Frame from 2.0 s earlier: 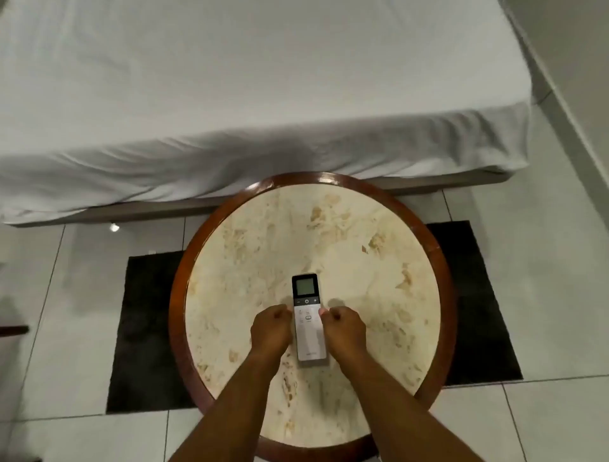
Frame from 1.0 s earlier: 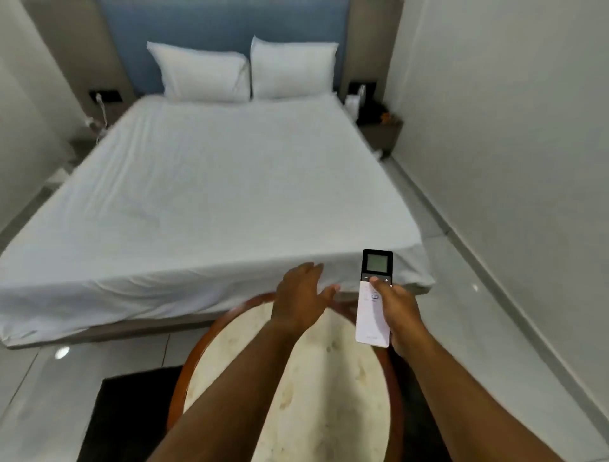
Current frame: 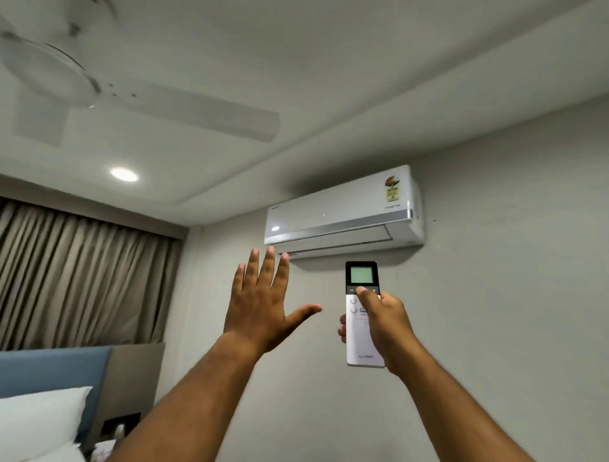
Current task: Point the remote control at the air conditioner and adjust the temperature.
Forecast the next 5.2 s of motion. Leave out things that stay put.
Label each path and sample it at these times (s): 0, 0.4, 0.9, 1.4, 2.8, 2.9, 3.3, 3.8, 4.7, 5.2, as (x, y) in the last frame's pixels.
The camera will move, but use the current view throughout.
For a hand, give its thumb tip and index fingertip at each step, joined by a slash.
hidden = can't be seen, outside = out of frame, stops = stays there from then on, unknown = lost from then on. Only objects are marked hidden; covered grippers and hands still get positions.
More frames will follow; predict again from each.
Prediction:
white and black remote control: (364, 313) (378, 313) (378, 314) (376, 315) (384, 321) (384, 321) (385, 321) (385, 319) (388, 323) (386, 325)
left hand: (315, 305)/(281, 251) (334, 303)/(300, 249) (335, 311)/(299, 257) (338, 314)/(302, 260) (339, 320)/(304, 264) (340, 321)/(304, 265) (342, 320)/(308, 265) (336, 319)/(301, 265) (332, 317)/(297, 262) (329, 318)/(294, 265)
right hand: (359, 292)/(354, 306) (374, 290)/(369, 302) (378, 303)/(371, 305) (376, 304)/(368, 300) (382, 310)/(375, 312) (383, 310)/(376, 313) (384, 310)/(377, 312) (384, 308)/(377, 310) (387, 311)/(380, 314) (385, 314)/(379, 316)

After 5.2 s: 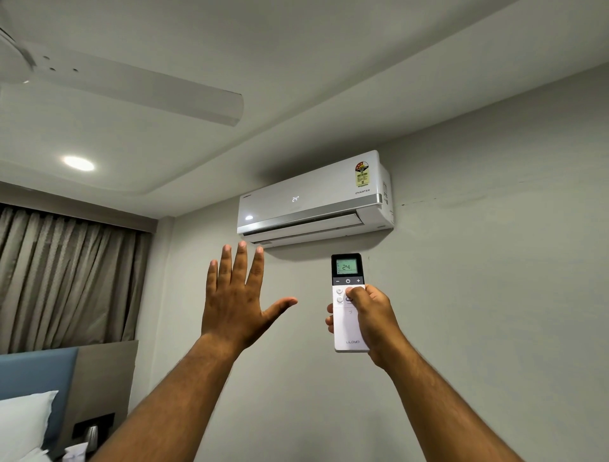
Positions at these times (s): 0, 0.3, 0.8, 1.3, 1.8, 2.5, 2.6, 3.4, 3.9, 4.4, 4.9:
white and black remote control: (349, 302) (347, 304) (344, 302) (345, 301) (351, 300) (358, 296) (360, 297) (359, 295) (354, 296) (346, 296) (342, 301)
left hand: (291, 298)/(256, 247) (288, 300)/(252, 250) (281, 302)/(245, 253) (283, 301)/(246, 251) (288, 300)/(251, 252) (295, 295)/(257, 244) (296, 294)/(257, 242) (292, 291)/(251, 236) (288, 292)/(248, 237) (280, 291)/(241, 238) (276, 292)/(237, 239)
right hand: (348, 292)/(343, 294) (346, 293)/(340, 296) (343, 293)/(336, 295) (345, 291)/(338, 294) (350, 290)/(342, 294) (357, 286)/(350, 290) (359, 285)/(351, 289) (357, 284)/(349, 288) (353, 284)/(346, 288) (345, 284)/(339, 289) (341, 290)/(334, 294)

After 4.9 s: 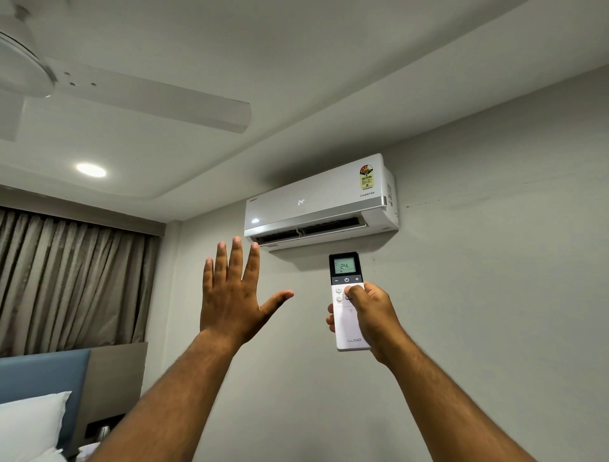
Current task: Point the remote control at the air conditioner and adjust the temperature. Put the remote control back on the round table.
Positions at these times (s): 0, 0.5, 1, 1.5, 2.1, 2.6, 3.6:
white and black remote control: (349, 301) (342, 306) (317, 315) (196, 379) outside outside hidden
left hand: (287, 293)/(250, 243) (282, 296)/(246, 248) (261, 281)/(242, 273) (177, 366)/(184, 371) outside outside unknown
right hand: (349, 291)/(342, 295) (340, 285)/(335, 300) (323, 295)/(311, 310) (207, 355)/(190, 368) outside outside unknown

